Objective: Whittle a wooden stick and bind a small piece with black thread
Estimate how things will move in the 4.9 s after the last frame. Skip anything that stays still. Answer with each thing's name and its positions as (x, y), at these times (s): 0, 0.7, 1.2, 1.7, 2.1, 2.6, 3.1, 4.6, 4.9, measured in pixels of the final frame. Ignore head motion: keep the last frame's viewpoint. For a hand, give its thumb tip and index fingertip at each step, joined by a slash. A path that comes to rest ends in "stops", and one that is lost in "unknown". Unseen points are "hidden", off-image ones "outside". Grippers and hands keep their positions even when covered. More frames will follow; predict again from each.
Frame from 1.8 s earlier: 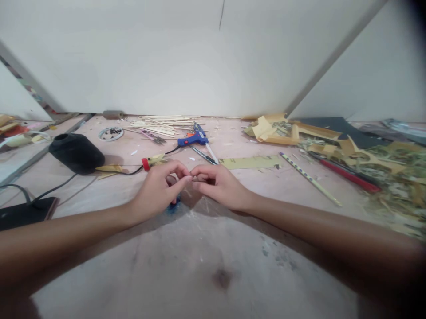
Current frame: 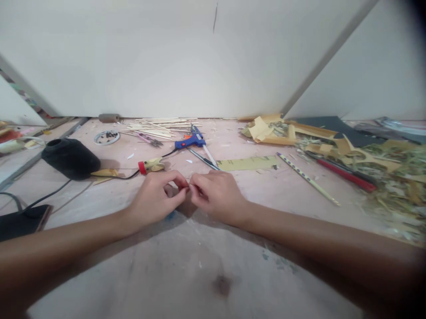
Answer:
left hand: (186, 190)/(187, 192) (193, 187)/(188, 191) (190, 194)/(185, 196) (193, 193)/(186, 199) (187, 190)/(185, 193) (190, 188)/(186, 191) (193, 190)/(189, 193) (191, 182)/(186, 185) (190, 179)/(182, 184)
right hand: (193, 188)/(194, 192) (195, 192)/(196, 196) (191, 182)/(192, 188) (188, 182)/(197, 182) (193, 189)/(191, 193) (196, 191)/(195, 192) (199, 195)/(199, 196) (189, 185)/(192, 191) (188, 182)/(191, 187)

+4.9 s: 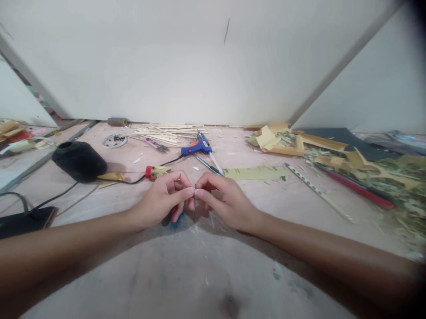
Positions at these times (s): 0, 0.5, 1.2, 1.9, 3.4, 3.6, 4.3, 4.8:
small wooden piece: hidden hidden (197, 203) (196, 200) (191, 182) (191, 182) (192, 186) (194, 188)
left hand: (198, 189)/(189, 193) (196, 187)/(189, 192) (197, 191)/(191, 192) (191, 196)/(189, 195) (192, 179)/(190, 181) (191, 178)/(189, 180) (192, 184)/(191, 185) (190, 188)/(192, 188)
right hand: (196, 191)/(198, 196) (196, 190)/(199, 197) (200, 193)/(199, 198) (205, 200)/(204, 203) (201, 196)/(206, 204) (201, 194)/(204, 203) (203, 191)/(201, 196) (206, 177)/(202, 184)

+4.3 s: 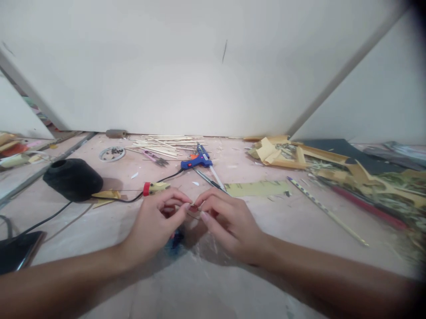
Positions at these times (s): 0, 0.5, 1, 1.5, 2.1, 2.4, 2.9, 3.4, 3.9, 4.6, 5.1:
small wooden piece: (192, 207) (194, 209) (195, 215) (189, 209) (197, 221) (193, 215) (195, 217) (198, 223) (198, 224) (196, 223) hidden
left hand: (192, 204)/(191, 206) (189, 209)/(191, 209) (189, 214)/(194, 214) (186, 205)/(186, 207) (196, 212)/(190, 219) (193, 207)/(187, 215) (195, 215)/(191, 220) (196, 221)/(193, 222) (195, 225)/(192, 223) (197, 218)/(193, 222) (192, 217)/(192, 223)
right hand: (204, 214)/(202, 220) (207, 197)/(202, 204) (202, 216)/(202, 219) (198, 222)/(201, 223) (213, 207)/(216, 204) (202, 224)/(199, 223) (204, 219)/(202, 226) (203, 222)/(203, 229) (202, 220)/(204, 227) (200, 221)/(200, 226) (201, 217)/(200, 224)

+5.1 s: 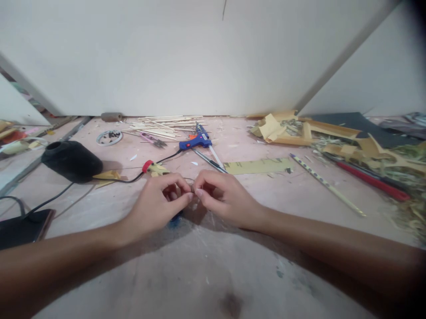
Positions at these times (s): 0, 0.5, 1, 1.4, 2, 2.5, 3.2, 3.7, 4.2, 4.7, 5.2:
left hand: (191, 193)/(191, 198) (192, 194)/(188, 193) (191, 195)/(190, 195) (189, 196)/(188, 196) (189, 192)/(187, 195) (183, 195)/(183, 197) (179, 193)/(182, 194) (181, 193)/(186, 189) (182, 190)/(184, 197) (182, 189)/(187, 191) (189, 186)/(187, 187)

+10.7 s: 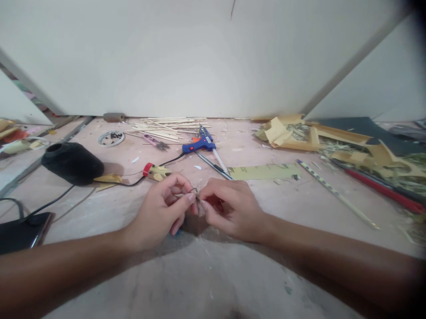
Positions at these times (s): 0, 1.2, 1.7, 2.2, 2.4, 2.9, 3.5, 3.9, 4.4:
black thread: (196, 192) (197, 195) (198, 198) (195, 196) (194, 195) (196, 198) (197, 201) (200, 200) (204, 197)
left hand: (197, 192)/(189, 195) (197, 197)/(190, 200) (196, 204)/(192, 203) (194, 203)/(189, 204) (194, 202)/(188, 203) (196, 200)/(188, 204) (196, 198)/(188, 201) (196, 194)/(184, 199) (196, 197)/(188, 201)
right hand: (205, 203)/(201, 206) (204, 206)/(204, 205) (204, 206)/(207, 208) (201, 208)/(206, 211) (200, 207)/(208, 209) (206, 207)/(202, 207) (209, 206)/(208, 211) (216, 205)/(215, 209) (217, 196)/(218, 202)

